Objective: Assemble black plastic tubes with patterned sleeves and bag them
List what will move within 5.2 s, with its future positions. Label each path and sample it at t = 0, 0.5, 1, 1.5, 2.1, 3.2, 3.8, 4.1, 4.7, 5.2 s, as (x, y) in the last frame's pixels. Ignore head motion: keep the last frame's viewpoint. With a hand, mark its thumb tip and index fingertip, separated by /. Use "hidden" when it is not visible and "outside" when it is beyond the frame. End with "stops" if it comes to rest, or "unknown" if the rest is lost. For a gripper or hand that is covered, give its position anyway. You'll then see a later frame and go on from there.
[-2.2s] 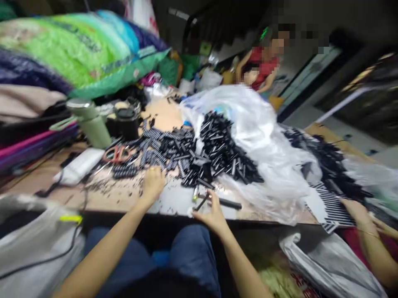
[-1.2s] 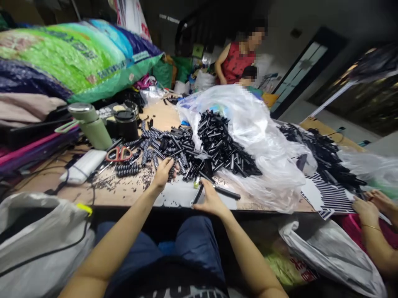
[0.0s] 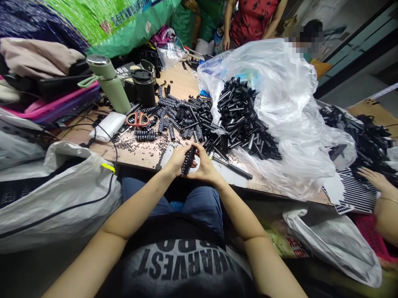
small mallet with yellow-green head and black handle: (230, 166) (230, 166) (227, 162) (229, 165) (220, 172) (196, 179) (221, 166) (225, 169) (227, 168) (230, 168)
black plastic tube: (191, 160) (201, 164) (197, 159) (197, 160) (193, 161) (186, 166) hidden hidden hidden hidden
black and white patterned sleeve: (186, 161) (198, 165) (194, 159) (194, 160) (190, 162) (183, 166) hidden hidden hidden hidden
left hand: (193, 143)/(195, 151) (198, 168)/(201, 157) (192, 164)/(199, 158) (194, 163)/(199, 157) (188, 165)/(195, 159) (203, 174)/(199, 159) (50, 146)/(35, 144) (147, 119)/(145, 121) (163, 112)/(162, 114) (196, 157)/(201, 155)
right hand: (184, 177)/(192, 143) (195, 170)/(200, 154) (231, 165)/(234, 163) (230, 165)/(232, 164) (223, 174)/(223, 183) (202, 181)/(203, 185) (224, 169)/(227, 169) (225, 168)/(227, 165) (227, 168)/(228, 166) (211, 146)/(196, 147)

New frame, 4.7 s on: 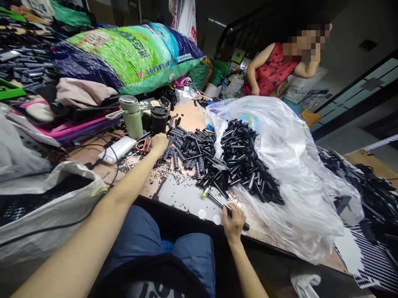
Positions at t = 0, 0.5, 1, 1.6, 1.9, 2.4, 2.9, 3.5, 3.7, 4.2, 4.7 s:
small mallet with yellow-green head and black handle: (224, 208) (227, 211) (227, 211) (227, 211) (227, 211) (227, 211) (227, 211) (227, 211) (223, 211) (211, 215) (198, 208)
black plastic tube: hidden (203, 187) (194, 203) (206, 212) (201, 214) (201, 211) (194, 194) (195, 192) (197, 192) (193, 196) (187, 192)
black and white patterned sleeve: hidden hidden (165, 138) (168, 140) (176, 160) (184, 182) (189, 194) (193, 193) (194, 192) (190, 195) (185, 193)
left hand: (169, 141)/(168, 142) (193, 193)/(199, 191) (162, 137)/(162, 139) (171, 139)/(172, 130) (176, 151)/(181, 149) (193, 168)/(195, 169) (197, 176)/(199, 179) (196, 196)/(200, 185) (190, 197)/(199, 192) (188, 200)/(196, 196) (201, 208)/(197, 187)
right hand: (224, 207)/(225, 204) (210, 185)/(195, 182) (185, 216)/(195, 188) (196, 224)/(209, 196) (191, 227)/(206, 198) (192, 227)/(209, 192) (184, 213)/(198, 176) (189, 204)/(201, 183) (213, 206)/(219, 199) (213, 218)/(212, 226) (204, 213)/(201, 221)

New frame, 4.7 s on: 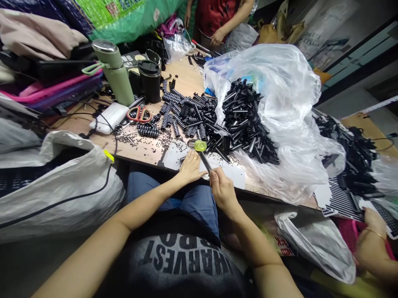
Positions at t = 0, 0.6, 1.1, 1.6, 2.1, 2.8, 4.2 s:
small mallet with yellow-green head and black handle: (208, 166) (194, 168) (224, 166) (229, 168) (233, 167) stops
black plastic tube: hidden hidden hidden hidden (203, 117) (200, 143) (199, 161)
black and white patterned sleeve: hidden hidden hidden (171, 120) (172, 128) (189, 140) (182, 145)
left hand: (206, 170)/(201, 153) (203, 164)/(200, 150) (65, 132)/(43, 122) (179, 124)/(174, 119) (178, 132)/(176, 124) (194, 137)/(193, 136) (185, 130)/(189, 130)
right hand: (212, 171)/(209, 178) (198, 171)/(198, 175) (226, 169)/(228, 173) (223, 165)/(225, 159) (199, 124)/(194, 126) (195, 150)/(206, 123) (193, 175)/(205, 142)

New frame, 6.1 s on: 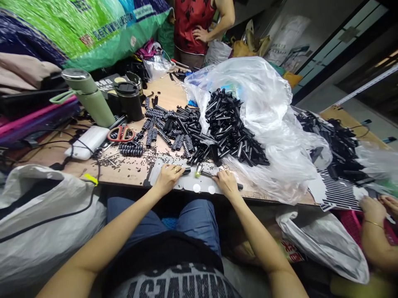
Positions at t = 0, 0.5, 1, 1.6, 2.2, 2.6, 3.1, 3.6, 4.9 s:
small mallet with yellow-green head and black handle: (218, 178) (204, 183) (193, 142) (177, 166) (176, 179) (173, 191) (212, 180) (222, 173) (222, 173)
left hand: (177, 173)/(186, 169) (179, 174)/(187, 168) (197, 190)/(190, 168) (198, 194)/(190, 168) (192, 188)/(187, 168) (189, 186)/(186, 169) (56, 171)/(57, 159) (177, 130)/(176, 125) (176, 134)/(176, 134)
right hand: (214, 177)/(217, 177) (205, 183)/(206, 188) (190, 127)/(191, 137) (179, 161)/(183, 167) (183, 181)/(185, 185) (178, 185)/(182, 185) (211, 179)/(214, 182) (203, 73)/(213, 21) (198, 199)/(200, 170)

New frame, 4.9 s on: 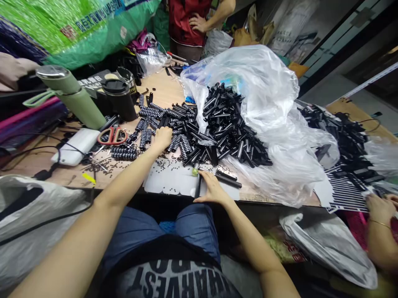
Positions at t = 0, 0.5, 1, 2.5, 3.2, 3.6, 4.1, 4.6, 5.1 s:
small mallet with yellow-green head and black handle: (219, 179) (219, 179) (219, 179) (215, 172) (171, 189) (181, 182) (211, 191) (217, 190) (217, 190)
black plastic tube: (198, 186) (187, 171) (149, 140) (181, 172) (171, 176) (161, 165) hidden hidden hidden
black and white patterned sleeve: (164, 126) (168, 160) (162, 165) (177, 172) (168, 177) (158, 168) hidden hidden hidden
black plastic tube: hidden hidden hidden hidden hidden hidden hidden (205, 130) (188, 157)
black and white patterned sleeve: hidden hidden hidden hidden hidden hidden hidden (147, 125) (174, 153)
left hand: (172, 133)/(172, 133) (171, 159)/(169, 156) (161, 147)/(168, 149) (175, 176)/(182, 171) (187, 186)/(186, 170) (166, 171)/(174, 163) (135, 133)/(132, 130) (150, 130)/(149, 122) (179, 156)/(177, 150)
right hand: (195, 203)/(197, 172) (180, 187)/(186, 150) (137, 170)/(134, 116) (208, 171)/(209, 169) (179, 182)/(179, 182) (199, 174)/(200, 179) (210, 177)/(213, 175) (201, 138)/(199, 136) (187, 150)/(185, 152)

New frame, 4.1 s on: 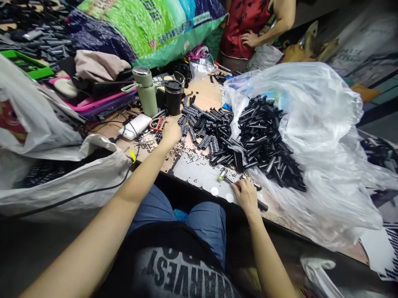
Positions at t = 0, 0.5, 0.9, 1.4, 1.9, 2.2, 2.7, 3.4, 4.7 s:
small mallet with yellow-green head and black handle: (241, 190) (260, 184) (260, 184) (260, 184) (260, 184) (260, 184) (260, 184) (260, 184) (217, 185)
black plastic tube: hidden (239, 137) (218, 157) (217, 160) (224, 190) (225, 183) (214, 174) (214, 176) (201, 173)
black and white patterned sleeve: hidden (187, 122) (207, 150) (208, 155) (201, 168) (203, 163) (208, 172) (211, 176) (197, 173)
left hand: (179, 126)/(176, 123) (189, 126)/(189, 119) (211, 154)/(210, 148) (214, 155)/(213, 155) (198, 171)/(199, 165) (207, 155)/(208, 153) (215, 157)/(217, 160) (214, 177)/(216, 168) (212, 182)/(215, 171)
right hand: (233, 182)/(236, 182) (233, 143)/(230, 141) (218, 150)/(216, 152) (207, 170)/(224, 144) (216, 202)/(226, 175) (216, 195)/(230, 169) (204, 193)/(221, 158) (205, 186)/(217, 166) (214, 182)/(212, 187)

